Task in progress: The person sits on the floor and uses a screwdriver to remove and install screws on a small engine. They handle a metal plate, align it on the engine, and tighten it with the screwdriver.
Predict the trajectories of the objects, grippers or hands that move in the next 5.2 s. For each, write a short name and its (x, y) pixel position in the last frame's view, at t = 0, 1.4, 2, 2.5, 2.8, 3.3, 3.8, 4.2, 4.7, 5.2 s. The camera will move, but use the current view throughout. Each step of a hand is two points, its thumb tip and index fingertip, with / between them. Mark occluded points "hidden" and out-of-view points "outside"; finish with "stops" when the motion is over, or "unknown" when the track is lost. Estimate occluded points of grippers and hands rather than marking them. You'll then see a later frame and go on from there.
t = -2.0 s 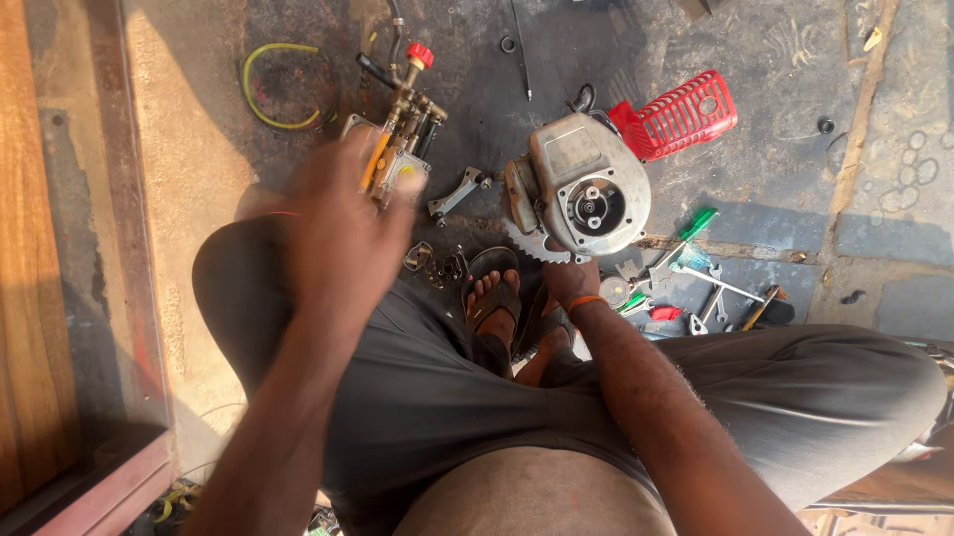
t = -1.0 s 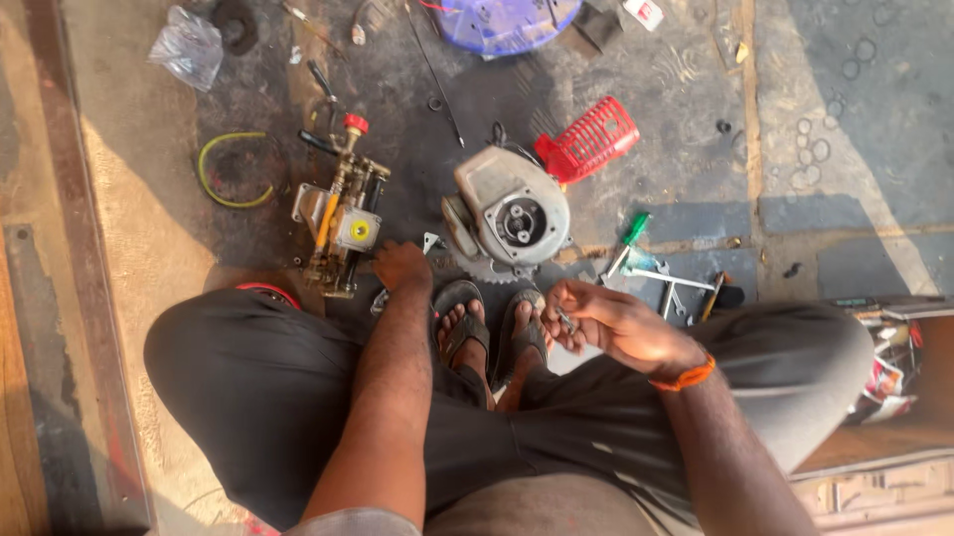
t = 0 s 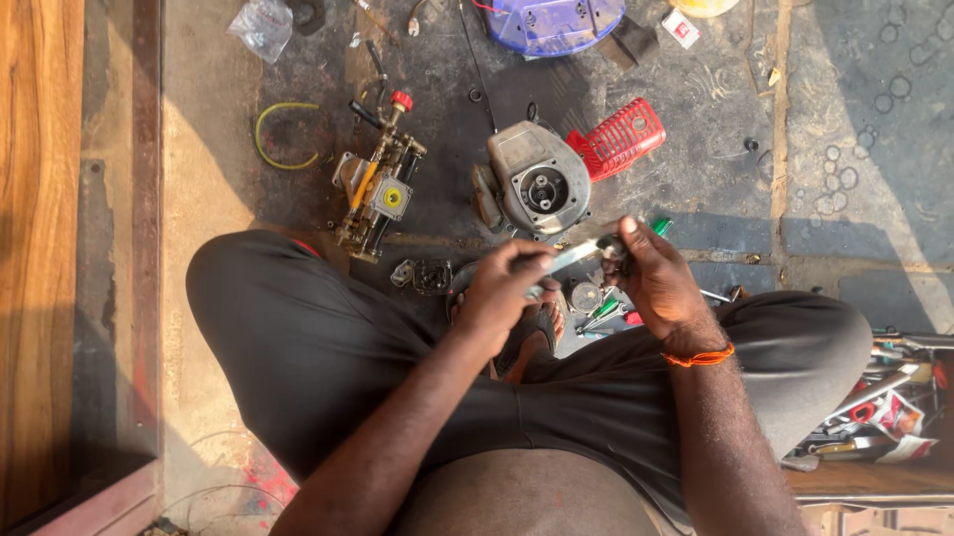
small metal screws: (613, 256) (651, 221) (628, 219) (611, 215) (605, 216) (600, 218) (601, 219) (601, 220) (595, 219) (593, 221)
left hand: (547, 259)/(550, 252) (542, 256)/(532, 248) stops
right hand: (632, 223)/(607, 233) (664, 216)/(658, 201) (651, 220)/(642, 209) (608, 219)/(613, 211) (604, 222)/(611, 211) (597, 225)/(600, 214) (597, 226)/(602, 212) (598, 226)/(605, 215) (594, 225)/(602, 214) (590, 226)/(599, 214)

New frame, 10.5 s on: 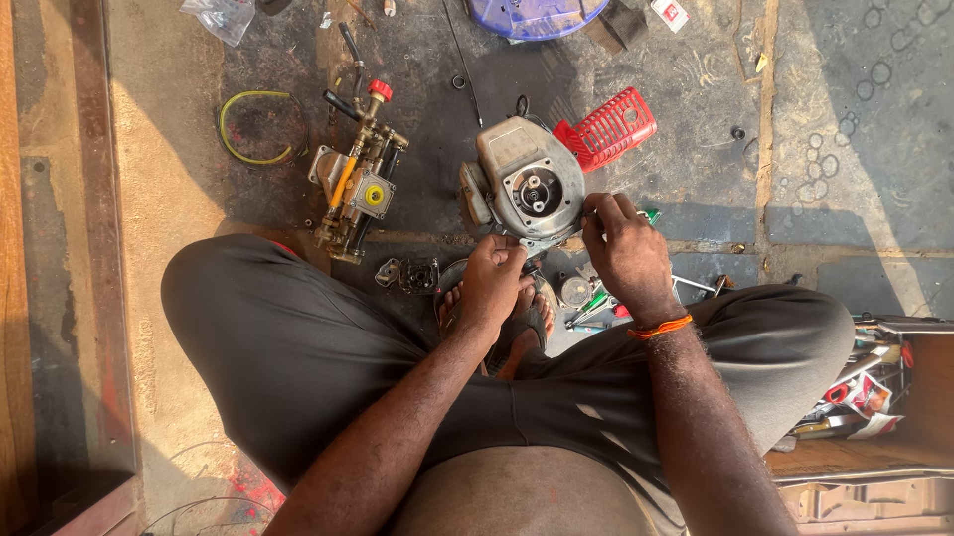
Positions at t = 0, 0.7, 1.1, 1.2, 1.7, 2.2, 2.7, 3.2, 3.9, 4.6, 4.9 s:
metal bracket plate: (556, 238) (554, 239) (554, 239) (556, 239) (556, 239) (556, 240) (557, 239) (556, 239) (564, 227) (578, 224) (578, 222)
small metal screws: (587, 213) (586, 215) (587, 214) (588, 215) (587, 213) (585, 216) (587, 217) (599, 226) (538, 239) (525, 240) (529, 241)
right hand: (584, 222)/(591, 210) (582, 221)/(594, 211) (583, 222)/(590, 209) (584, 222)/(591, 209) (584, 223)/(591, 207) (581, 218)/(589, 207) (586, 222)/(589, 209) (603, 222)/(600, 207) (549, 245)/(554, 236) (536, 253)/(533, 238) (539, 252)/(539, 238)

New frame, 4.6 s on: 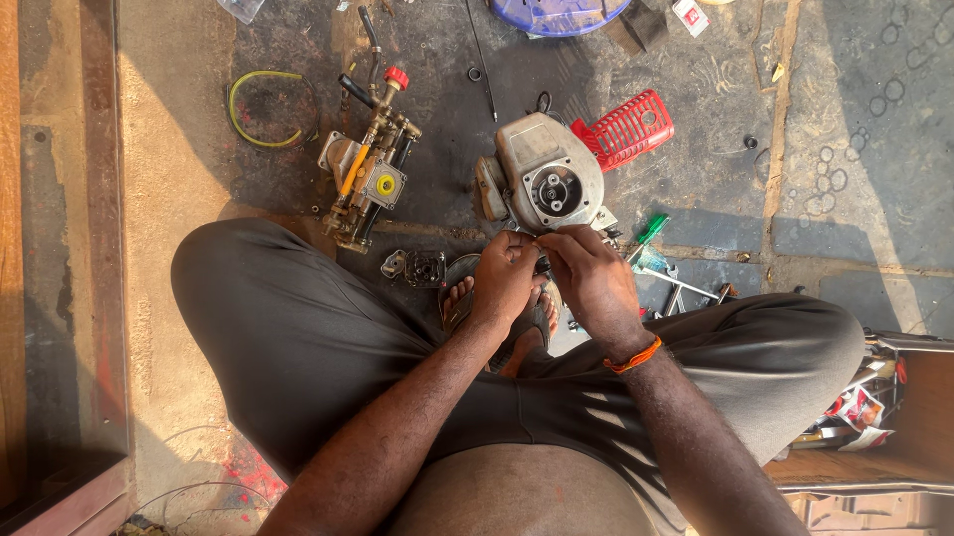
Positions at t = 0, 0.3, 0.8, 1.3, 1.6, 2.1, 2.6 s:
right hand: (546, 253)/(544, 237) (549, 251)/(550, 237) (543, 250)/(555, 237) (545, 249)/(551, 242) (542, 253)/(558, 243) (540, 245)/(556, 244) (538, 243)/(559, 251)

